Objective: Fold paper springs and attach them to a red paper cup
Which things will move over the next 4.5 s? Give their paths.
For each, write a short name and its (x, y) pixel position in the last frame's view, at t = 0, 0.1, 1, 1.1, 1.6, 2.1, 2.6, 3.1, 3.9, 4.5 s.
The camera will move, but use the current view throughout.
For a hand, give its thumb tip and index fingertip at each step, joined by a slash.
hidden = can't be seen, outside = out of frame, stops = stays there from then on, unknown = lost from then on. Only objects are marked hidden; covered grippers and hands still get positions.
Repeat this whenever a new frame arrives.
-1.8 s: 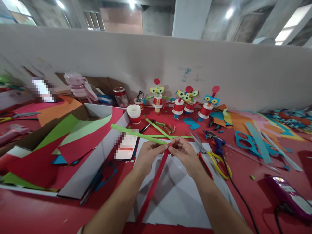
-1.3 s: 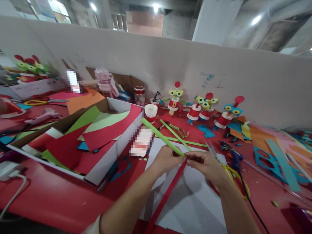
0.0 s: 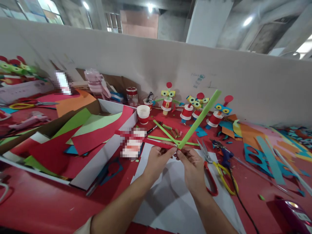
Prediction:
left hand: (178, 148)/(176, 148) (178, 147)/(177, 148) (178, 147)/(176, 151) (177, 148)/(175, 152) (177, 150)/(176, 151) (176, 150)/(175, 151) (175, 149)/(174, 148) (174, 150)/(173, 149) (179, 152)/(175, 151) (177, 154)/(172, 148)
right hand: (177, 151)/(177, 149) (178, 151)/(177, 150) (175, 151)/(175, 152) (175, 152)/(175, 152) (176, 152)/(177, 151) (176, 152)/(177, 152) (178, 151)/(178, 147) (177, 152)/(178, 150) (179, 151)/(177, 152) (180, 149)/(178, 157)

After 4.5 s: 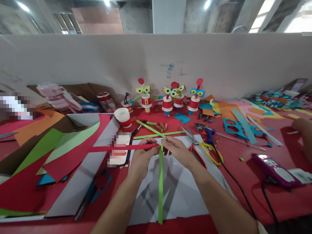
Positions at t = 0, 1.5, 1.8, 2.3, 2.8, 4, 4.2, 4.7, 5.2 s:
left hand: (161, 146)/(155, 142) (160, 146)/(159, 155) (158, 144)/(157, 155) (157, 143)/(155, 153) (157, 144)/(154, 154) (158, 143)/(158, 144) stops
right hand: (162, 141)/(163, 148) (159, 141)/(163, 151) (159, 143)/(163, 153) (160, 141)/(161, 154) (158, 146)/(161, 153) (160, 140)/(161, 146) (160, 142)/(161, 142) (160, 145)/(162, 142) (161, 145)/(163, 143)

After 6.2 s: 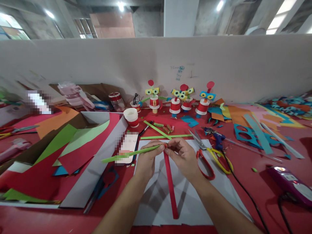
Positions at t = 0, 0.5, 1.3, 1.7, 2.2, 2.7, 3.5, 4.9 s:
right hand: (166, 149)/(169, 145) (168, 147)/(172, 143) (165, 146)/(164, 151) (168, 144)/(168, 147) (168, 144)/(170, 150) (166, 149)/(166, 153) (167, 147)/(166, 153) (165, 148)/(165, 148)

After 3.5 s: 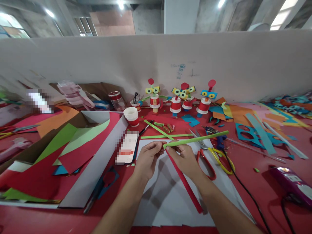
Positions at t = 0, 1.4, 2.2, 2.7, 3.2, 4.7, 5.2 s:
right hand: (167, 147)/(166, 153) (165, 148)/(165, 149) (162, 150)/(164, 146) (164, 150)/(165, 151) (164, 149)/(166, 147) (167, 147)/(164, 149) (166, 147)/(168, 147)

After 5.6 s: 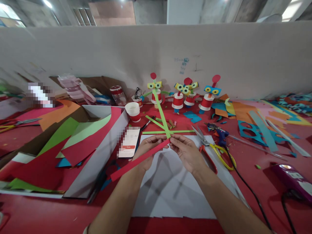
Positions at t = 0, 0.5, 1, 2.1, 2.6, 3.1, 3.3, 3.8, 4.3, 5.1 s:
left hand: (165, 141)/(167, 138) (168, 140)/(167, 141) (167, 141)/(166, 141) (169, 141)/(167, 142) (168, 141)/(165, 141) (167, 143)/(165, 141) (167, 142)/(166, 141) (169, 143)/(167, 141) (167, 141)/(161, 136) (169, 139)/(167, 148)
right hand: (171, 139)/(171, 137) (171, 140)/(172, 139) (171, 141)/(171, 140) (169, 142)/(171, 140) (169, 142)/(170, 140) (169, 143)/(172, 140) (170, 143)/(172, 141) (170, 144)/(171, 143) (167, 142)/(166, 144) (169, 140)/(173, 149)

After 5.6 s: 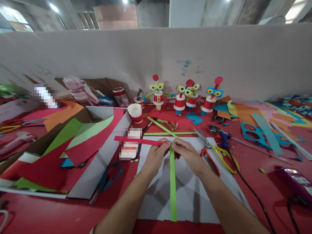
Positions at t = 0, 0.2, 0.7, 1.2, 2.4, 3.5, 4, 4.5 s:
left hand: (170, 143)/(168, 151) (170, 142)/(168, 150) (169, 142)/(167, 149) (169, 139)/(173, 140) (169, 141)/(170, 146) (170, 145)/(167, 144) stops
right hand: (170, 143)/(173, 152) (171, 144)/(173, 152) (170, 144)/(170, 151) (177, 137)/(177, 143) (172, 143)/(174, 142) stops

